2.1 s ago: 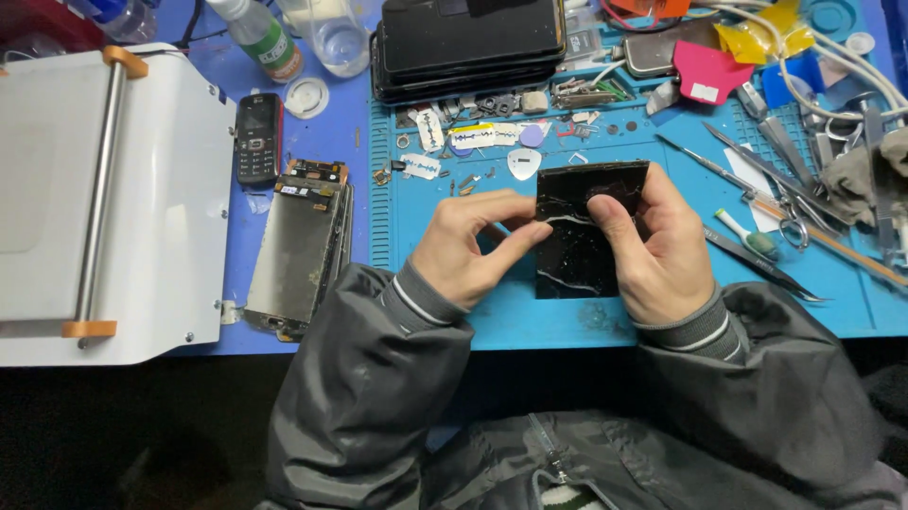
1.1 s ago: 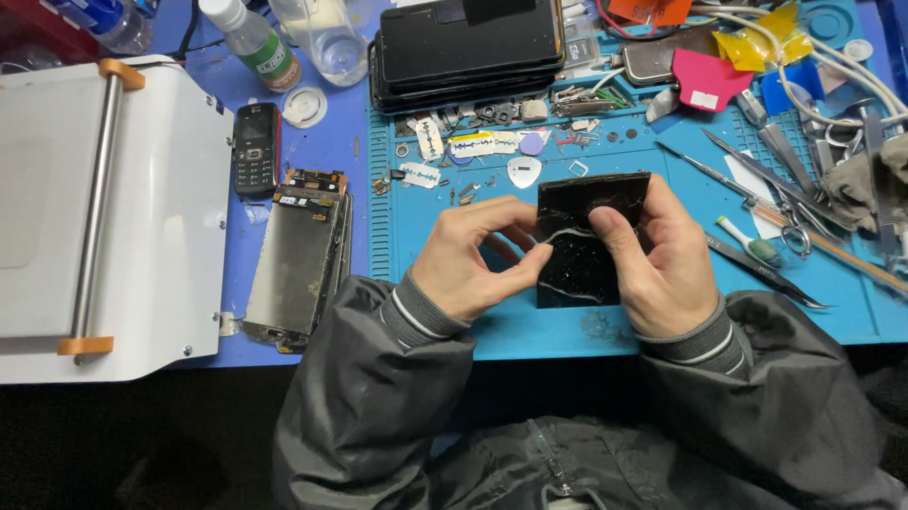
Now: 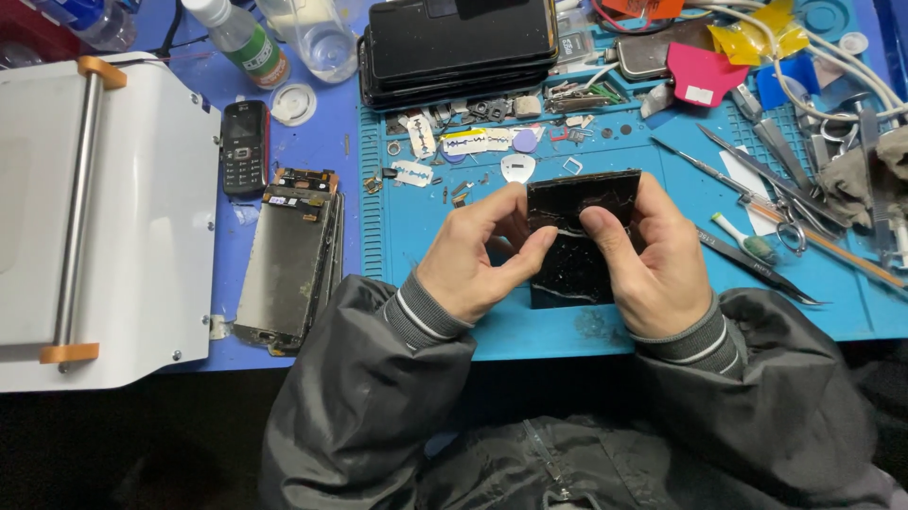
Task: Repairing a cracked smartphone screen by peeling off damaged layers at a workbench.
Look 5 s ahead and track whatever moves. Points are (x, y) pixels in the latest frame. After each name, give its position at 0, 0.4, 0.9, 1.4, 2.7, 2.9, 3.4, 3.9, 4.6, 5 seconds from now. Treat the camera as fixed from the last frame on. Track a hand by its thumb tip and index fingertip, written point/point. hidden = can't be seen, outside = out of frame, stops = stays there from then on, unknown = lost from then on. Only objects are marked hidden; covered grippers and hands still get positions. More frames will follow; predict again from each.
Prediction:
left hand: (552, 230)/(532, 234) (556, 251)/(551, 229) (558, 232)/(557, 222) (559, 231)/(558, 214) (549, 240)/(529, 248) (546, 245)/(525, 252) (551, 242)/(544, 230) (540, 249)/(536, 239) (495, 178)/(502, 224) (540, 217)/(534, 209)

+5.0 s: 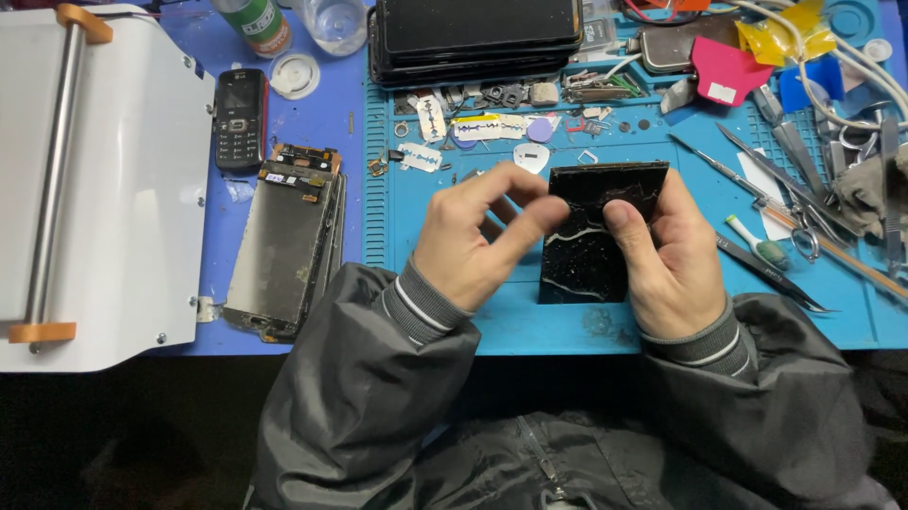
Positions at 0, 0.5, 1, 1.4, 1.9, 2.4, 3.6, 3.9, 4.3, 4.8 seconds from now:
black cracked smartphone screen: (597, 234) (596, 234) (595, 235) (597, 234) (600, 252) (591, 229) (578, 228) stops
left hand: (562, 209)/(552, 201) (559, 225)/(547, 234) (556, 221)/(546, 233) (562, 227)/(535, 251) (569, 241)/(523, 258) (544, 209)/(537, 217) (540, 224)/(527, 224) (526, 206)/(514, 233) (577, 208)/(562, 180) (555, 222)/(569, 187)
right hand: (610, 205)/(601, 183) (633, 206)/(604, 171) (582, 218)/(594, 179) (595, 203)/(596, 184) (584, 224)/(606, 202) (561, 275)/(592, 183) (580, 263)/(582, 188) (595, 228)/(584, 176) stops

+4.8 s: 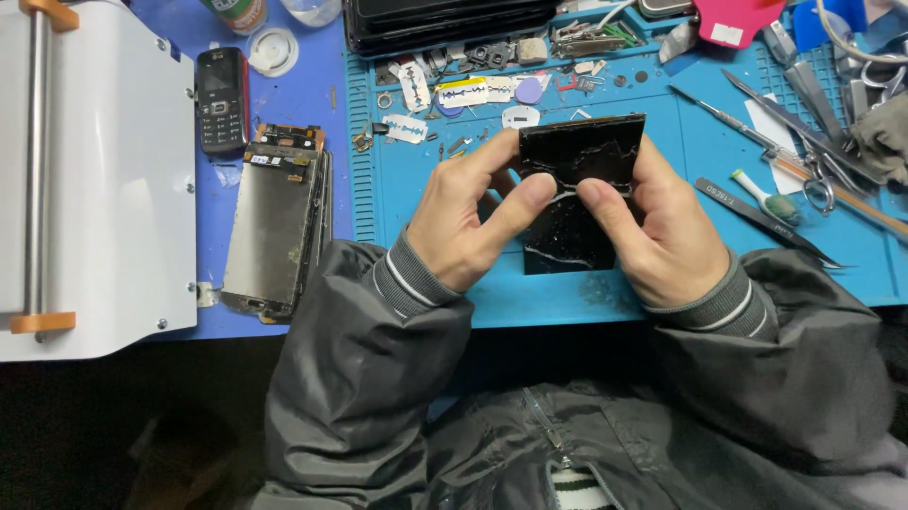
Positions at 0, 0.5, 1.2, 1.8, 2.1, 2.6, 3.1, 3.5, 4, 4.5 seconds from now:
left hand: (544, 187)/(561, 149) (548, 191)/(543, 157) (560, 184)/(546, 144) (570, 178)/(524, 187) (541, 194)/(532, 192) (560, 176)/(514, 195) (577, 182)/(524, 183) (557, 182)/(544, 174) (537, 188)/(522, 195) (562, 173)/(517, 196)

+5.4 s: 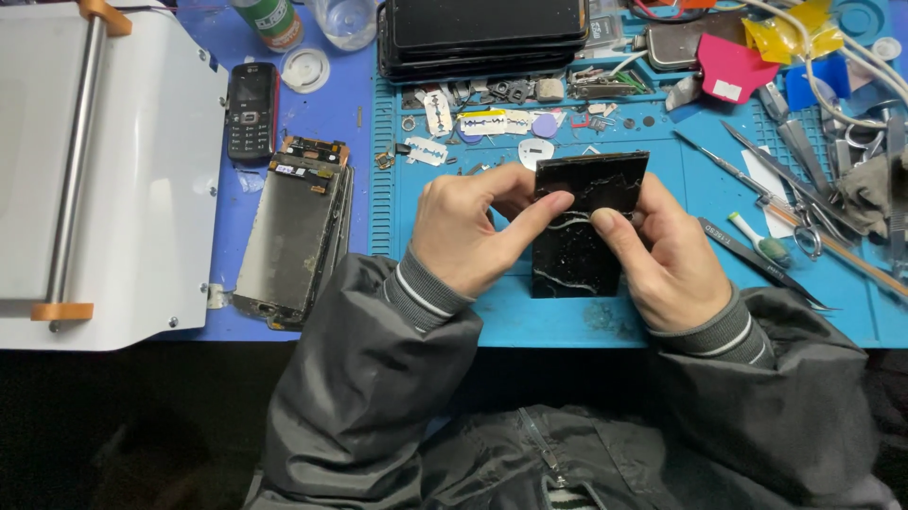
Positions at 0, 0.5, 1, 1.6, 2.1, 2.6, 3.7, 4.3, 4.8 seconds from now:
left hand: (559, 203)/(539, 211) (562, 222)/(547, 206) (542, 209)/(537, 209) (549, 200)/(535, 209) (567, 197)/(531, 216) (536, 206)/(539, 193) (533, 174)/(540, 179) (534, 205)/(539, 198) (563, 196)/(532, 211)

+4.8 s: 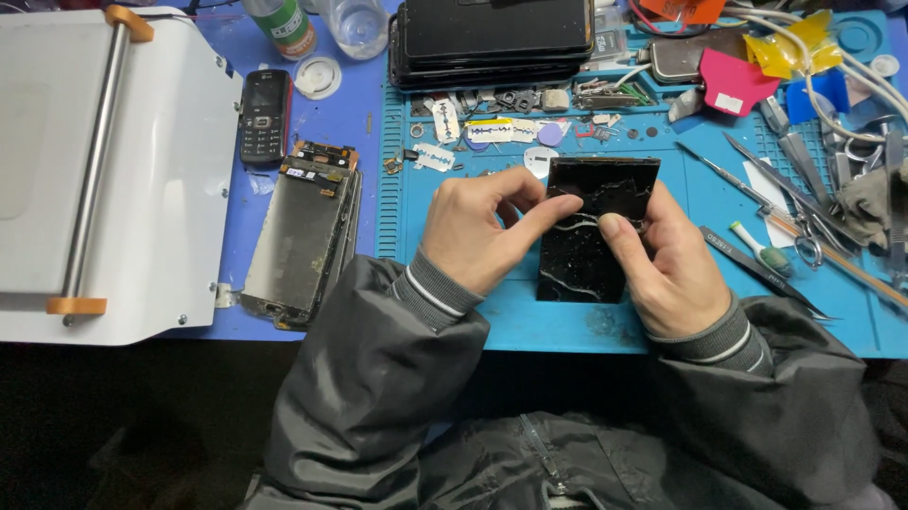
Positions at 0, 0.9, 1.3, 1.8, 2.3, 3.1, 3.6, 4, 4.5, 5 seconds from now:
black cracked smartphone screen: (596, 229) (603, 227) (598, 229) (593, 232) (598, 228) (623, 216) (628, 215) (600, 227) (597, 227) (599, 236)
left hand: (571, 205)/(540, 219) (530, 206)/(552, 185) (563, 193)/(552, 195) (553, 196)/(532, 206) (542, 193)/(525, 209) (546, 215)/(517, 229) (514, 175)/(519, 176) (556, 219)/(556, 214) (552, 235)/(557, 225) (550, 234)/(564, 216)
right hand: (607, 228)/(596, 186) (617, 224)/(605, 187) (612, 216)/(598, 201) (606, 217)/(597, 209) (610, 211)/(602, 201) (645, 212)/(635, 168) (650, 211)/(645, 162) (605, 237)/(636, 194) (581, 207)/(617, 143) (580, 234)/(622, 186)

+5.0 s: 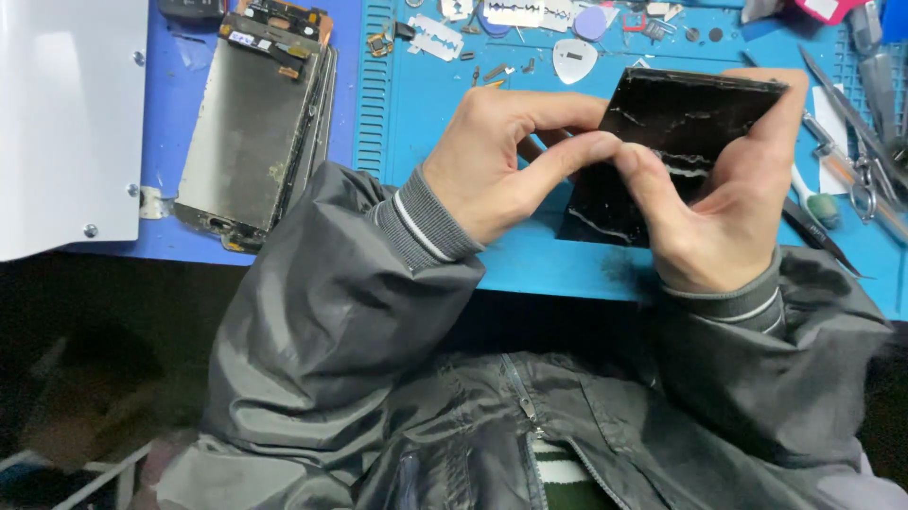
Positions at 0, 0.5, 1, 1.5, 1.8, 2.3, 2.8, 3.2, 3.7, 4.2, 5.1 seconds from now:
left hand: (599, 148)/(622, 125) (606, 159)/(594, 138) (604, 162)/(590, 151) (604, 152)/(596, 154) (607, 154)/(600, 153) (605, 153)/(603, 148) (600, 158)/(606, 143) (598, 155)/(603, 135) (599, 151)/(600, 141) (604, 157)/(605, 154) (600, 159)/(590, 158)
right hand: (629, 153)/(709, 89) (638, 156)/(699, 63) (643, 175)/(710, 63) (637, 171)/(695, 70) (642, 194)/(705, 68) (639, 186)/(700, 69) (633, 172)/(685, 72) (641, 209)/(697, 69) (828, 96)/(825, 132) (639, 165)/(700, 82) (634, 170)/(700, 73)

